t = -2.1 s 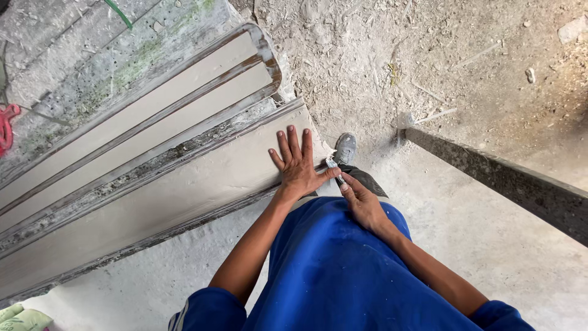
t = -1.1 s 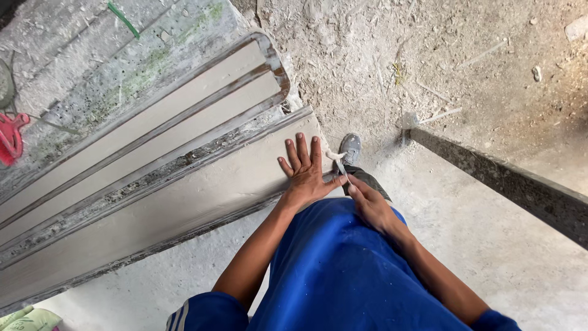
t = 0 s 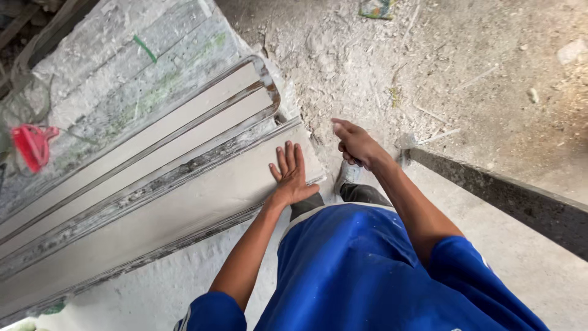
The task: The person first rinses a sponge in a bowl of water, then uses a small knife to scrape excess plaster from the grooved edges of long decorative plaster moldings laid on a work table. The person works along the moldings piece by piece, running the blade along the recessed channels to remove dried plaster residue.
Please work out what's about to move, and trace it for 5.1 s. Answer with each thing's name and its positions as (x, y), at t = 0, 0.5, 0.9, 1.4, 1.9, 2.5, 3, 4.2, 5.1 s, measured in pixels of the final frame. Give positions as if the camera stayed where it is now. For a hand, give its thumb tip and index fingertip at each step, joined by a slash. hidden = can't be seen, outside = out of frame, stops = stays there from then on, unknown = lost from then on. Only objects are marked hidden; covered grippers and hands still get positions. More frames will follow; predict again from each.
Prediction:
small knife with dark handle: (349, 147) (345, 192) (327, 171) (342, 127) (291, 141) (366, 112) (375, 92) (294, 116) (241, 135)
left hand: (319, 187)/(295, 143) (332, 188)/(291, 146) (318, 182)/(286, 142) (300, 183)/(266, 149) (257, 173)/(235, 161) (268, 182)/(244, 159) (264, 177)/(237, 157) (191, 186)/(159, 206) (210, 188)/(174, 197)
right hand: (337, 128)/(334, 126) (343, 190)/(340, 178) (329, 168)/(326, 160) (328, 109)/(328, 101) (269, 150)/(262, 140) (336, 122)/(338, 114) (358, 105)/(357, 100) (268, 132)/(274, 128) (219, 154)/(233, 147)

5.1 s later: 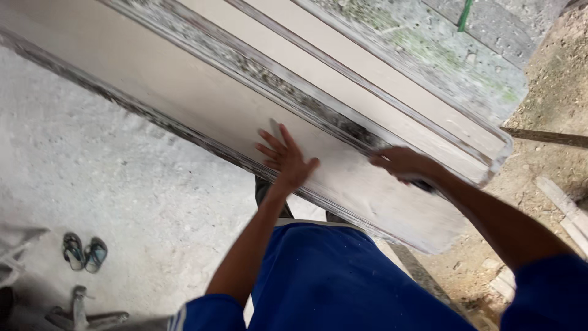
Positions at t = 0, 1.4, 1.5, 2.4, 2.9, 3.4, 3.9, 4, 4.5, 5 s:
small knife with dark handle: (406, 174) (327, 127) (380, 154) (386, 160) (197, 43) (312, 122) (139, 13) (191, 40) (164, 28) (159, 34)
left hand: (317, 159)/(278, 127) (233, 109)/(181, 80) (234, 110)/(184, 80) (249, 116)/(203, 84) (250, 133)/(232, 98) (77, 8)/(25, 2) (72, 7)/outside (74, 8)/outside (90, 16)/(53, 11) outside
right hand: (372, 160)/(372, 157) (288, 112)/(294, 104) (340, 141)/(341, 135) (350, 143)/(354, 140) (158, 35)/(180, 50) (280, 103)/(295, 107) outside/(118, 11) (136, 25)/(159, 27) (114, 8)/(142, 20) (126, 15)/(154, 22)

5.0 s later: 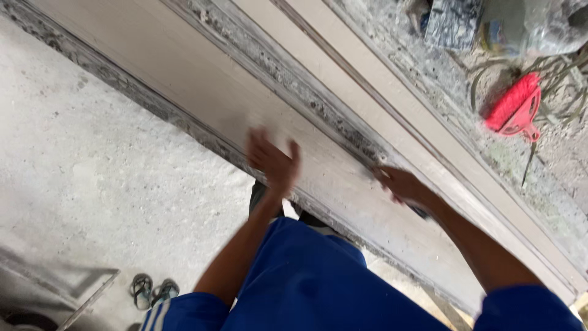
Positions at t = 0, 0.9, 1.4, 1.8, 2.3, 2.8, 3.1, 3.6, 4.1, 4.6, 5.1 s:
small knife with dark handle: (406, 200) (409, 193) (272, 88) (403, 198) (214, 51) (325, 137) (160, 1) (357, 165) outside (249, 76) outside
left hand: (291, 140)/(260, 128) (237, 92)/(202, 79) (232, 93)/(205, 80) (241, 99)/(214, 85) (262, 120)/(236, 101) outside outside outside (136, 7)/outside outside outside
right hand: (378, 178)/(377, 171) (378, 177)/(376, 169) (231, 61)/(243, 74) (371, 174)/(369, 170) (168, 10)/(180, 18) (289, 108)/(292, 107) outside (321, 136)/(324, 134) outside (206, 43)/(227, 56) outside

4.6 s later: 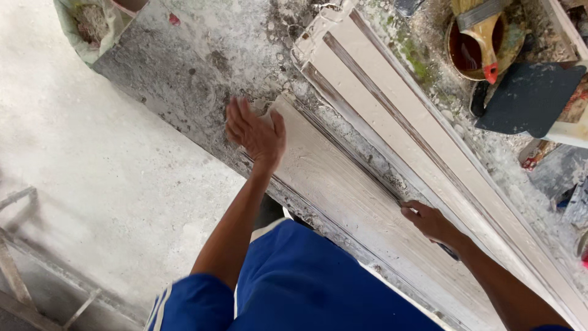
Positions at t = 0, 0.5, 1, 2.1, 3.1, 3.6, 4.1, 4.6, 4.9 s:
small knife with dark handle: (434, 237) (322, 133) (316, 123) (401, 197) (369, 161) (327, 179) (338, 194) (321, 164) (355, 195)
left hand: (278, 116)/(244, 106) (270, 104)/(246, 94) (270, 103)/(249, 93) (273, 104)/(252, 92) (271, 105)/(252, 95) (277, 139)/(261, 118) (273, 148)/(259, 126) (252, 147)/(250, 121) (294, 170)/(302, 137)
right hand: (394, 203)/(395, 200) (292, 107)/(294, 108) (286, 98)/(287, 98) (381, 175)/(385, 177) (355, 165)/(362, 166) (334, 160)/(337, 148) (368, 193)/(354, 182) (348, 164)/(342, 161) (387, 197)/(378, 191)

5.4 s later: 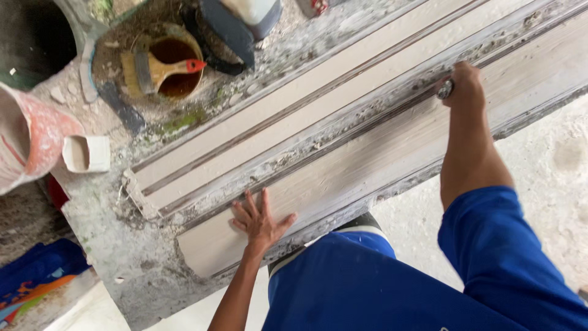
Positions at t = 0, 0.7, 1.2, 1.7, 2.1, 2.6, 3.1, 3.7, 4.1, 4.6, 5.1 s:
small knife with dark handle: (447, 86) (409, 112) (300, 167) (484, 70) (531, 38) (576, 11) (466, 67) outside (535, 44) outside outside
left hand: (297, 217)/(265, 187) (297, 219)/(267, 186) (293, 217)/(265, 188) (398, 159)/(375, 125) (406, 148)/(385, 123) (405, 144)/(387, 119) (406, 139)/(389, 116) (544, 72)/(528, 46) (535, 67)/(519, 42) (535, 60)/(522, 42) (554, 45)/(552, 25)
right hand: (430, 70)/(433, 80) (396, 83)/(401, 90) (312, 140)/(329, 137) (501, 32)/(485, 46) outside/(556, 7) outside (487, 36)/(487, 43) outside outside outside outside

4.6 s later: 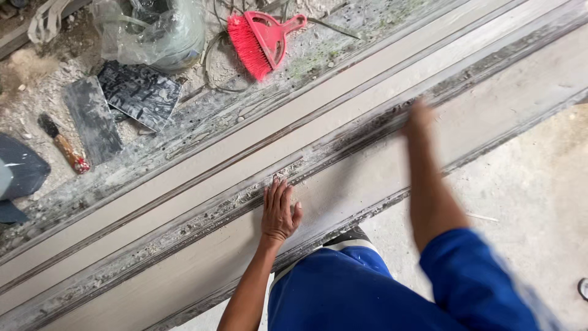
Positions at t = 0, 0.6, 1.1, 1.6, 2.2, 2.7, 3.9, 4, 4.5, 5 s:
small knife with dark handle: (411, 121) (408, 118) (571, 38) (580, 30) outside (495, 145) (542, 110) (529, 114) (551, 94) outside
left hand: (299, 202)/(291, 185) (315, 190)/(308, 175) (427, 144)/(417, 122) (418, 145)/(403, 126) (415, 143)/(401, 125) (416, 135)/(406, 117) (478, 140)/(454, 134) (481, 144)/(457, 139) (479, 152)/(461, 147) (486, 153)/(470, 146)
right hand: (411, 91)/(418, 94) (422, 83)/(416, 90) (577, 1)/(566, 18) (577, 11)/(567, 16) outside (493, 155)/(499, 147) (550, 117)/(534, 106) (536, 123)/(517, 113) (568, 97)/(549, 93) outside/(586, 71)

